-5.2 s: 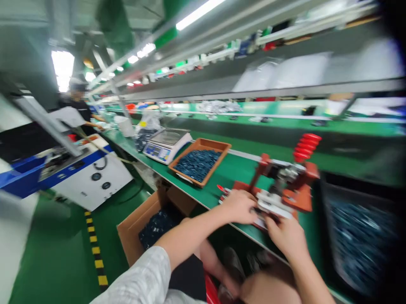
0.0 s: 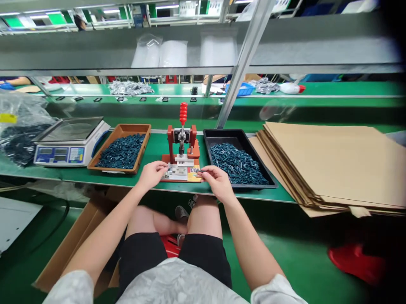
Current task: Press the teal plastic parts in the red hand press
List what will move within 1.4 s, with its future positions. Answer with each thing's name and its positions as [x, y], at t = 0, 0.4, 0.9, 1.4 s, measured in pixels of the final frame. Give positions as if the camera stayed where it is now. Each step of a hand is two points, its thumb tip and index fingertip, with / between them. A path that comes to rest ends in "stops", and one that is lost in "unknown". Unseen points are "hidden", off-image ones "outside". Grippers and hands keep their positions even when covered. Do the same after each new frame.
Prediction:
left hand: [166, 169]/[167, 167] [173, 166]/[175, 167] [177, 168]/[178, 166] [178, 174]/[180, 169]
right hand: [203, 172]/[201, 170] [196, 177]/[193, 178] [194, 176]/[192, 173] [183, 169]/[179, 165]

